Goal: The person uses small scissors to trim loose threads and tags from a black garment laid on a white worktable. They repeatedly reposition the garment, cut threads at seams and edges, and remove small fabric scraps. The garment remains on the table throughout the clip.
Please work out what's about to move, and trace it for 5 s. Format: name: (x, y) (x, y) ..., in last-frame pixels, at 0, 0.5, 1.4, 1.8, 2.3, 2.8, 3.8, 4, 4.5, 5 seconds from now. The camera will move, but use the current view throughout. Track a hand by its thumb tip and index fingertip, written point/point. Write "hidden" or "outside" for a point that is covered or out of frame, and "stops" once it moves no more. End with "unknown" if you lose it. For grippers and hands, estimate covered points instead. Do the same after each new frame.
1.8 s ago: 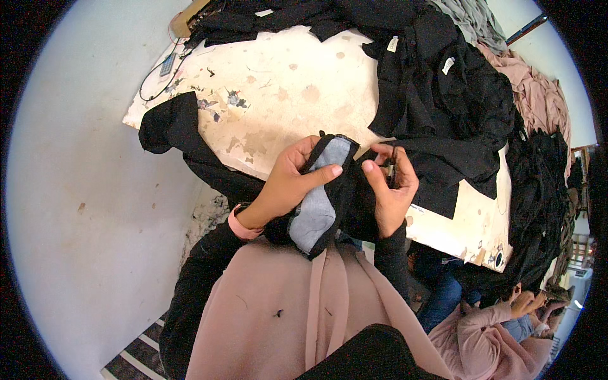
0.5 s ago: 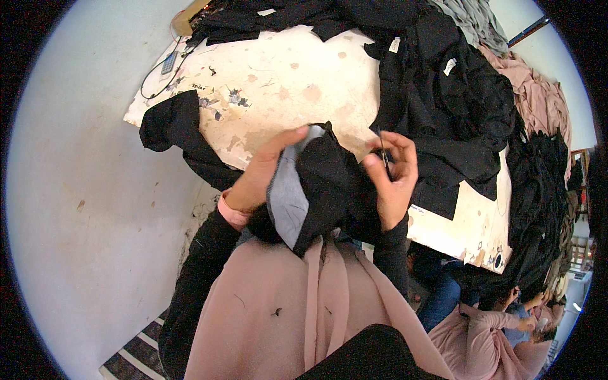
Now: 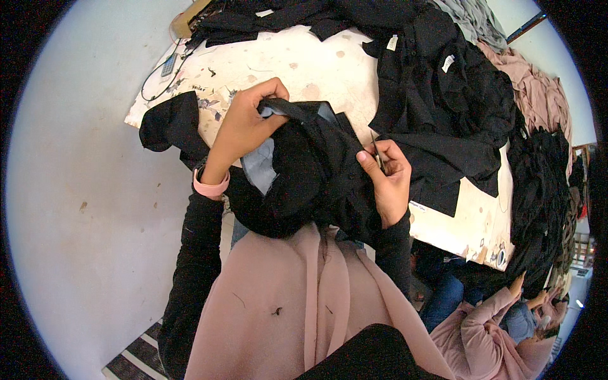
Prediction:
black buttoned shirt: (304, 171) (307, 163) (322, 162) (309, 162) (352, 112) (335, 114) (341, 122) (320, 133) (311, 141) (307, 141)
small thread snips: (377, 155) (390, 155) (491, 152) (354, 124) (512, 94) (386, 132) (453, 133) (411, 168) (381, 175) (368, 124)
left hand: (280, 119)/(278, 108) (272, 100)/(272, 96) (249, 114)/(239, 100) (317, 128)/(290, 94) (265, 110)/(256, 88) (272, 75)/(314, 66) (245, 103)/(265, 88) (239, 99)/(251, 105) (280, 128)/(273, 108) (295, 172)/(287, 152)
right hand: (358, 155)/(366, 153) (365, 150)/(377, 155) (470, 123)/(480, 125) (330, 122)/(363, 120) (497, 82)/(512, 94) (370, 121)/(379, 104) (425, 125)/(431, 116) (396, 166)/(393, 154) (357, 180)/(354, 169) (341, 126)/(356, 121)

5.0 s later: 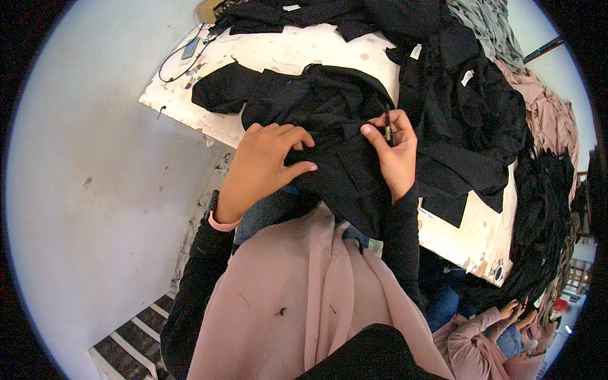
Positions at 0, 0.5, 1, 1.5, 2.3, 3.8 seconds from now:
black buttoned shirt: (328, 138) (336, 140) (335, 144) (333, 146) (336, 146) (341, 144)
small thread snips: (389, 128) (406, 129) (374, 155) (369, 160) (374, 166) (391, 153)
left hand: (312, 167)/(307, 146) (355, 150)/(345, 140) (339, 127)/(334, 103) (329, 134)/(345, 103) (326, 132)/(337, 99) (353, 142)/(340, 90)
right hand: (362, 127)/(377, 124) (375, 125)/(392, 120) (363, 154)/(377, 148) (359, 158)/(373, 153) (363, 162)/(373, 161) (384, 155)/(393, 147)

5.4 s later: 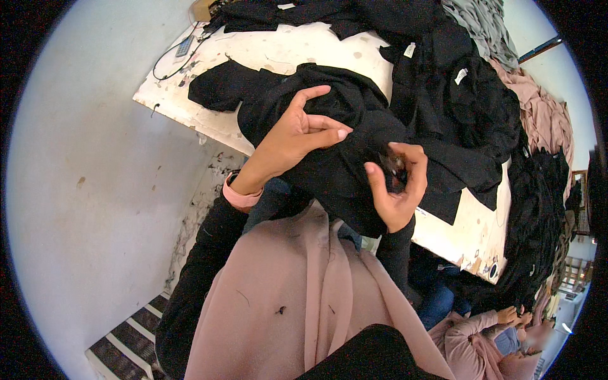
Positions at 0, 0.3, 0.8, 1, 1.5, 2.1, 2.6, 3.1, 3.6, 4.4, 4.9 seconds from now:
black buttoned shirt: (328, 147) (330, 143) (330, 134) (324, 134) (321, 135) (313, 133) (320, 135) (310, 140) (304, 141) (357, 115) (363, 127)
small thread snips: (392, 163) (414, 180) (395, 155) (394, 159) (398, 159) (317, 83) (374, 76) (354, 119) (323, 181) (457, 148) (431, 159)
left hand: (342, 134)/(329, 91) (338, 133)/(329, 93) (327, 167)/(332, 155) (306, 74)/(291, 69) (260, 55)/(262, 68) (282, 65)/(279, 71) (294, 79)/(270, 62) (261, 72)/(258, 50) (332, 144)/(329, 138) (259, 66)/(317, 44) (371, 128)/(372, 69)
right hand: (367, 160)/(379, 152) (397, 157)/(396, 164) (375, 150)/(388, 145) (372, 151)/(385, 147) (378, 148)/(390, 142) (306, 81)/(322, 80) (360, 70)/(374, 66) (372, 129)/(372, 151) (277, 197)/(285, 186) (451, 125)/(458, 125) (405, 128)/(413, 126)

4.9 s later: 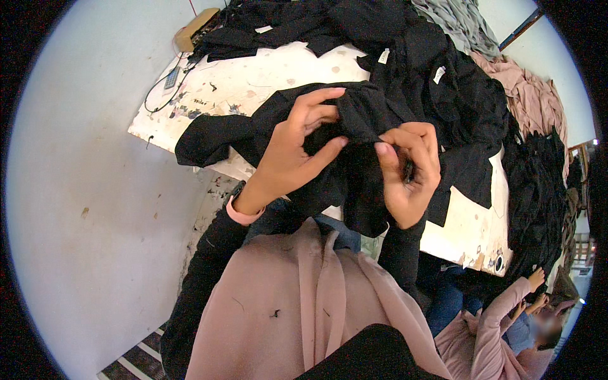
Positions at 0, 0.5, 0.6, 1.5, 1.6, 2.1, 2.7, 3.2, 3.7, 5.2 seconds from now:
black buttoned shirt: (337, 147) (336, 156) (337, 155) (336, 161) (336, 162) (335, 165) (340, 164) (342, 163) (339, 164) (322, 125)
small thread snips: (408, 169) (430, 167) (431, 173) (405, 151) (403, 152) (408, 158) (421, 169) (405, 164) (408, 158) (373, 108)
left hand: (346, 146)/(339, 89) (362, 160)/(355, 109) (359, 155)/(352, 108) (367, 153)/(404, 115) (368, 156)/(407, 118) (368, 156)/(409, 119) (366, 153)/(376, 101) (368, 139)/(369, 88) (373, 151)/(369, 88) (340, 146)/(338, 128)
right hand: (378, 143)/(386, 139) (397, 150)/(404, 149) (399, 152)/(411, 137) (391, 144)/(411, 150) (390, 143)/(408, 150) (392, 150)/(422, 148) (393, 158)/(399, 161) (395, 169)/(407, 158) (394, 158)/(406, 147) (366, 111)/(365, 99)

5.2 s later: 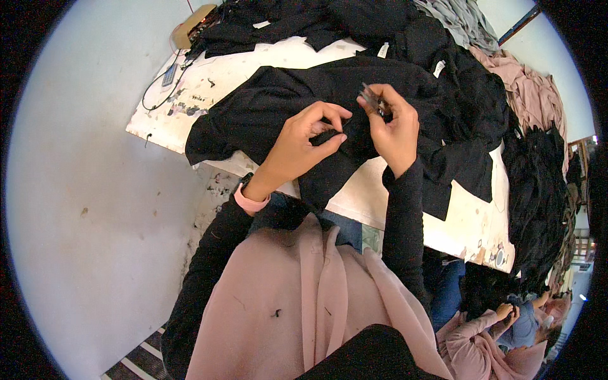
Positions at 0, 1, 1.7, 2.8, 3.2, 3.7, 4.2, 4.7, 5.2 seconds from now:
black buttoned shirt: (323, 119) (321, 119) (318, 120) (324, 121) (323, 117) (314, 119) (288, 121) (279, 121) (313, 158)
small thread snips: (374, 102) (364, 130) (368, 138) (390, 136) (369, 140) (356, 138) (396, 144) (363, 161) (383, 149)
left hand: (342, 140)/(339, 122) (331, 127)/(352, 98) (318, 114)/(312, 117) (248, 67)/(224, 41) (323, 114)/(302, 81) (326, 127)/(312, 95) (140, 135)/(142, 127) (209, 194)/(194, 187) (256, 160)/(251, 132)
right hand: (367, 105)/(366, 93) (349, 126)/(374, 115) (353, 138)/(362, 130) (374, 127)/(381, 122) (354, 137)/(368, 127) (348, 137)/(354, 131) (381, 130)/(396, 127) (331, 162)/(350, 145) (396, 126)/(391, 113)

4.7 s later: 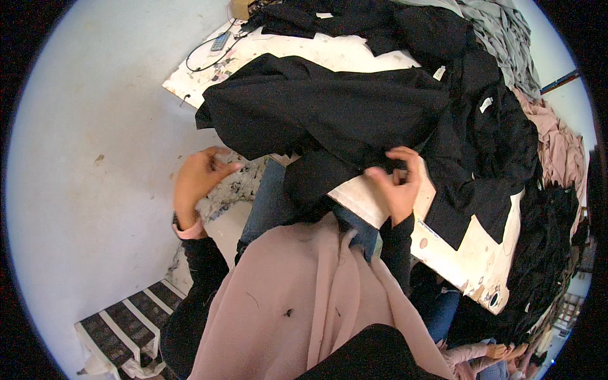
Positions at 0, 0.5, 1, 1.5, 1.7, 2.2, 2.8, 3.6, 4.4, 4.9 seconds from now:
black buttoned shirt: (328, 114) (352, 159) (383, 208) (398, 205) (372, 212) (358, 212) (355, 171) (356, 163) (357, 155) hidden
small thread snips: (400, 175) (421, 167) (439, 161) (474, 152) (480, 158) (496, 178) (472, 284) (406, 178) (396, 193) (428, 158)
left hand: (238, 169)/(224, 158) (296, 147)/(296, 118) (340, 149)/(339, 143) (334, 187)/(341, 176) (279, 262)/(270, 243) (218, 218)/(209, 190) (193, 53)/(205, 4) (342, 158)/(330, 96) (337, 166)/(327, 118) unknown
right hand: (370, 167)/(391, 156) (436, 149)/(434, 135) (395, 154)/(399, 149) (415, 147)/(416, 138) (419, 142)/(416, 127) (470, 196)/(491, 167) (464, 288)/(465, 273) (399, 178)/(397, 159) (388, 190)/(389, 172) (409, 151)/(408, 147)

